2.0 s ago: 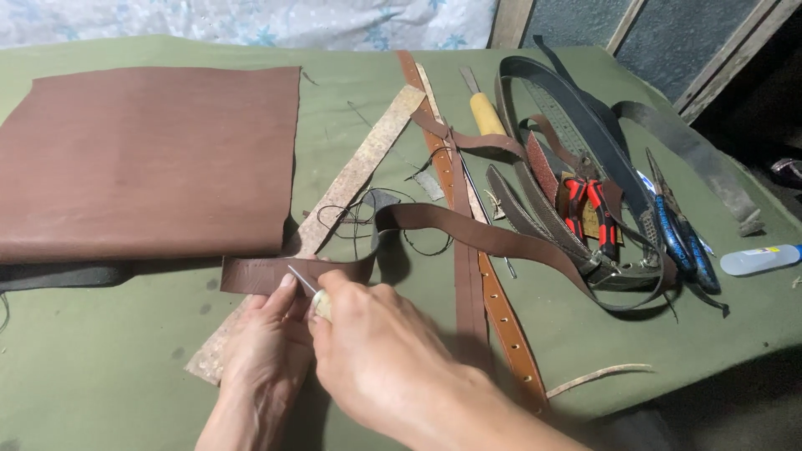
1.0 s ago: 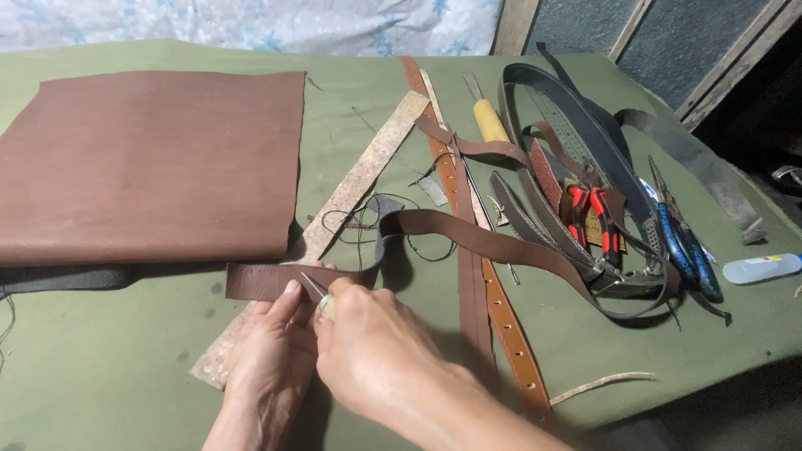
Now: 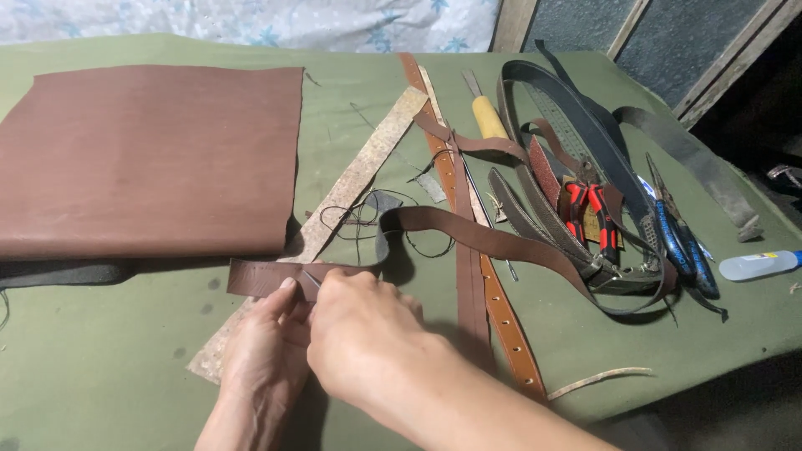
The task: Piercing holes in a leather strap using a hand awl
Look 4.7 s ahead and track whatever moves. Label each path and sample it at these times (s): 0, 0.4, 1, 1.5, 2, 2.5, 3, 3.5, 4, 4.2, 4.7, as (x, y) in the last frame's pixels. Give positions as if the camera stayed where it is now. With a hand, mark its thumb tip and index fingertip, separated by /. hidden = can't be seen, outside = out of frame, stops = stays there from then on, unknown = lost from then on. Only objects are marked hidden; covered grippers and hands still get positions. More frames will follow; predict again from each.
wooden-handled awl: (318, 286) (312, 282) (352, 300) (357, 307) (356, 311) (350, 306) (329, 320) (332, 339) (371, 326) (402, 324) (380, 305)
left hand: (293, 283)/(303, 279) (299, 276)/(271, 299) (316, 318)/(324, 281) (318, 294)/(331, 280) (317, 305)/(332, 289) (306, 275)/(304, 307) (294, 285)/(317, 278) (291, 281)/(328, 279) (305, 290)/(313, 272) (267, 273)/(310, 259) (270, 263)/(286, 268)
right hand: (338, 334)/(336, 305) (330, 337)/(332, 311) (340, 314)/(352, 324) (348, 314)/(373, 346) (347, 327)/(369, 336) (346, 313)/(358, 308) (325, 336)/(362, 266) (317, 331)/(341, 287) (337, 299)/(316, 299) (366, 301)/(350, 275) (381, 324)/(359, 276)

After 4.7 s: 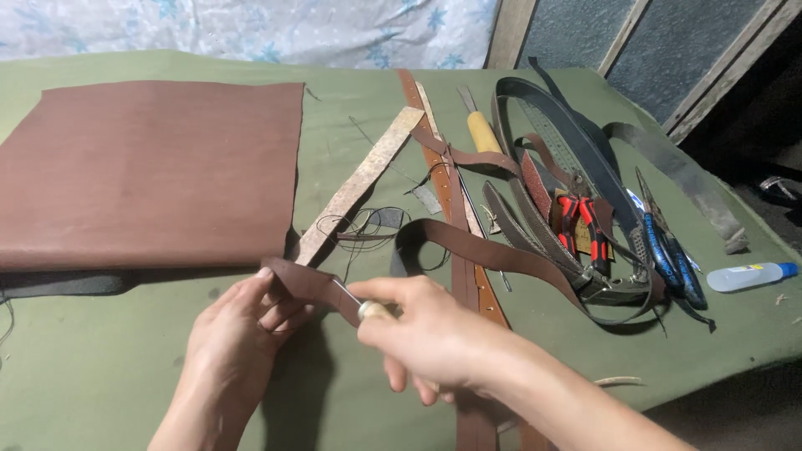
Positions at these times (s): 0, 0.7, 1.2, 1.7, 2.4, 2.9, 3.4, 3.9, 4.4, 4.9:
wooden-handled awl: (373, 314) (364, 307) (359, 318) (345, 301) (336, 308) (337, 318) (349, 323) (334, 319) (331, 327) (330, 314)
left hand: (267, 273)/(282, 278) (327, 279)/(317, 259) (329, 291)/(346, 266) (321, 293)/(338, 278) (315, 297)/(335, 285) (309, 304)/(326, 285) (316, 295)/(326, 277) (314, 293)/(328, 296) (315, 306)/(325, 303) (312, 302)/(318, 285)
right hand: (374, 333)/(353, 286) (374, 322)/(349, 249) (349, 328)/(383, 262) (346, 299)/(352, 333) (338, 305)/(350, 371) (334, 316)/(349, 337) (341, 333)/(366, 334) (339, 315)/(336, 354) (329, 329)/(348, 352) (333, 323)/(329, 358)

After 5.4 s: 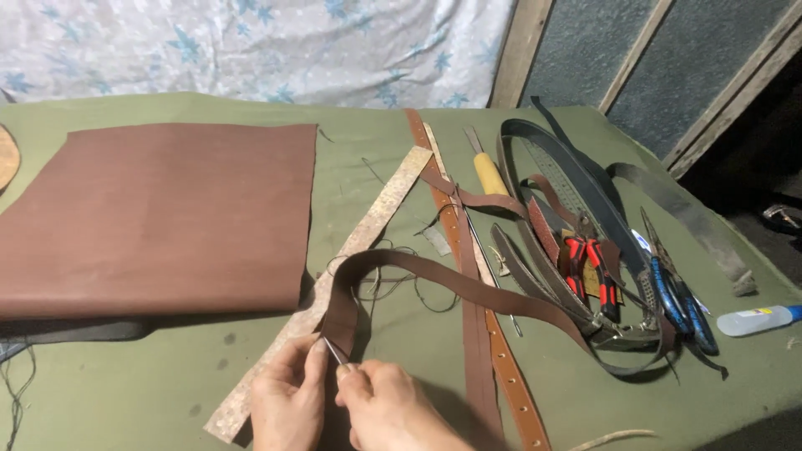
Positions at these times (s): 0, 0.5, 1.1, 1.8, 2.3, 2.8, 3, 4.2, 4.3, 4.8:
wooden-handled awl: (348, 367) (360, 375) (360, 363) (361, 361) (366, 370) (363, 379) (362, 371) (356, 367) (353, 366) (352, 359)
left hand: (322, 346)/(331, 343) (326, 341)/(337, 344) (330, 343)/(339, 350) (334, 338)/(340, 341) (344, 346)/(348, 348) (340, 347)/(343, 358) (338, 347)/(343, 358) (338, 326)/(349, 348) (337, 331)/(347, 349) (342, 337)/(355, 347)
right hand: (346, 367)/(341, 406) (355, 352)/(358, 389) (362, 363)/(357, 402) (366, 358)/(357, 412) (362, 374)/(368, 379) (362, 354)/(360, 395) (353, 377)/(378, 386) (343, 384)/(350, 385) (335, 381)/(339, 387) (355, 403)/(363, 372)

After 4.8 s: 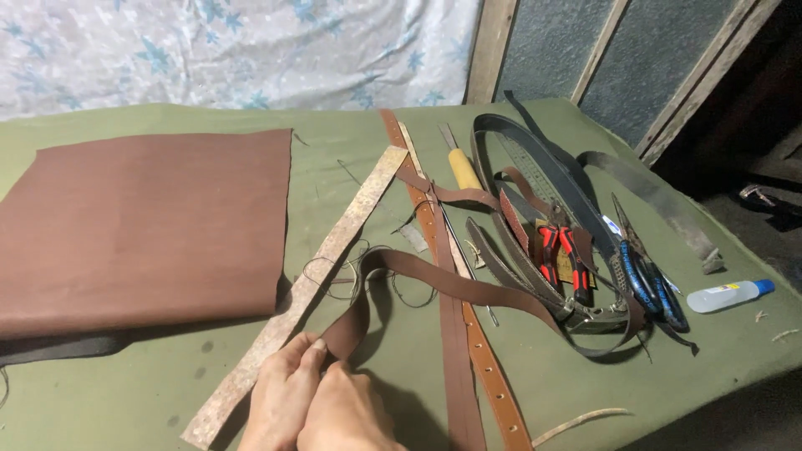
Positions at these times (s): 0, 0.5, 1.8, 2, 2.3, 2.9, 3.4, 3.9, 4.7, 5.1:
wooden-handled awl: (328, 366) (332, 378) (342, 375) (358, 387) (347, 384) (349, 375) (345, 380) (353, 400) (354, 402) (347, 360)
left hand: (319, 345)/(334, 354) (307, 353)/(301, 328) (312, 347)/(316, 345) (316, 347)/(319, 335) (309, 347)/(319, 347) (311, 348)/(318, 346) (318, 334)/(321, 338) (294, 323)/(300, 318) (293, 379)/(320, 333) (297, 377)/(312, 335)
right hand: (331, 409)/(341, 378) (331, 400)/(346, 379) (341, 369)/(345, 407) (339, 367)/(350, 379) (356, 354)/(340, 405) (346, 389)/(363, 370) (346, 370)/(355, 404) (344, 404)/(371, 416) (347, 404)/(365, 413) (342, 358)/(354, 377)

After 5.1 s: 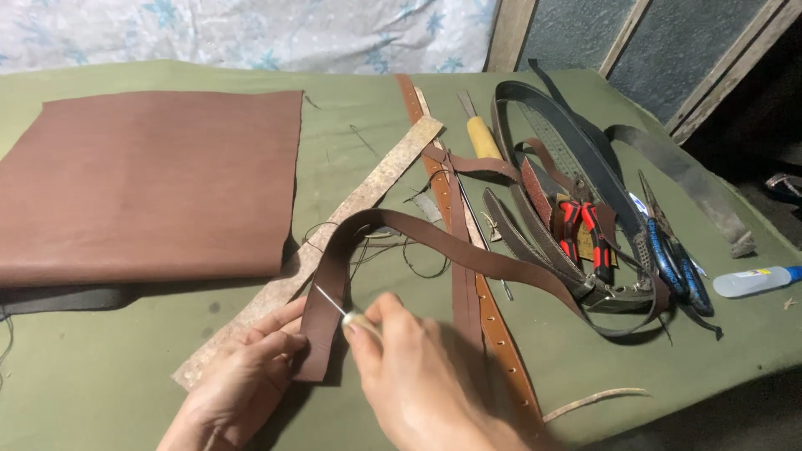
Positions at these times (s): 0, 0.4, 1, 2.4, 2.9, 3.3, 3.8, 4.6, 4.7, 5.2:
wooden-handled awl: (358, 324) (368, 318) (353, 329) (344, 332) stops
left hand: (306, 340)/(322, 300) (305, 335)/(323, 301) (314, 326)/(323, 303) (311, 326)/(318, 302) (312, 325)/(318, 303) (312, 326)/(318, 302) (312, 322)/(313, 300) (313, 321)/(316, 307) (312, 320)/(317, 305) (303, 310)/(314, 302)
right hand: (353, 322)/(365, 342) (361, 320)/(382, 329) (350, 336)/(376, 342) (344, 337)/(368, 342) (344, 337)/(368, 344) (346, 333)/(369, 345) (342, 332)/(365, 347) (342, 331)/(370, 336) (340, 330)/(368, 336) (334, 340)/(344, 331)

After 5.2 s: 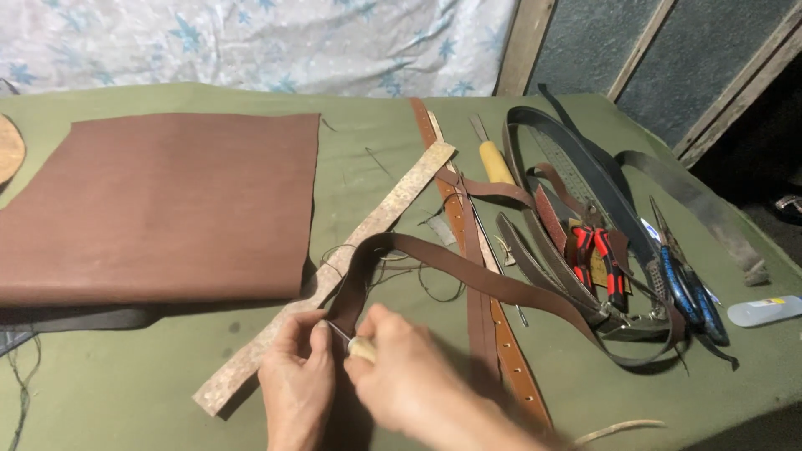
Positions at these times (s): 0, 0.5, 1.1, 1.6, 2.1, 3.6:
wooden-handled awl: (361, 350) (356, 347) (350, 345) (337, 340) hidden (382, 348)
left hand: (321, 329)/(331, 321) (323, 312)/(329, 319) (332, 317)/(335, 321) (328, 321)/(329, 325) (326, 323)/(328, 324) (346, 329)/(344, 311)
right hand: (354, 361)/(362, 352) (370, 378)/(355, 336) (350, 351)/(358, 341) (329, 347)/(348, 359) (333, 342)/(340, 360) (385, 363)/(351, 324)

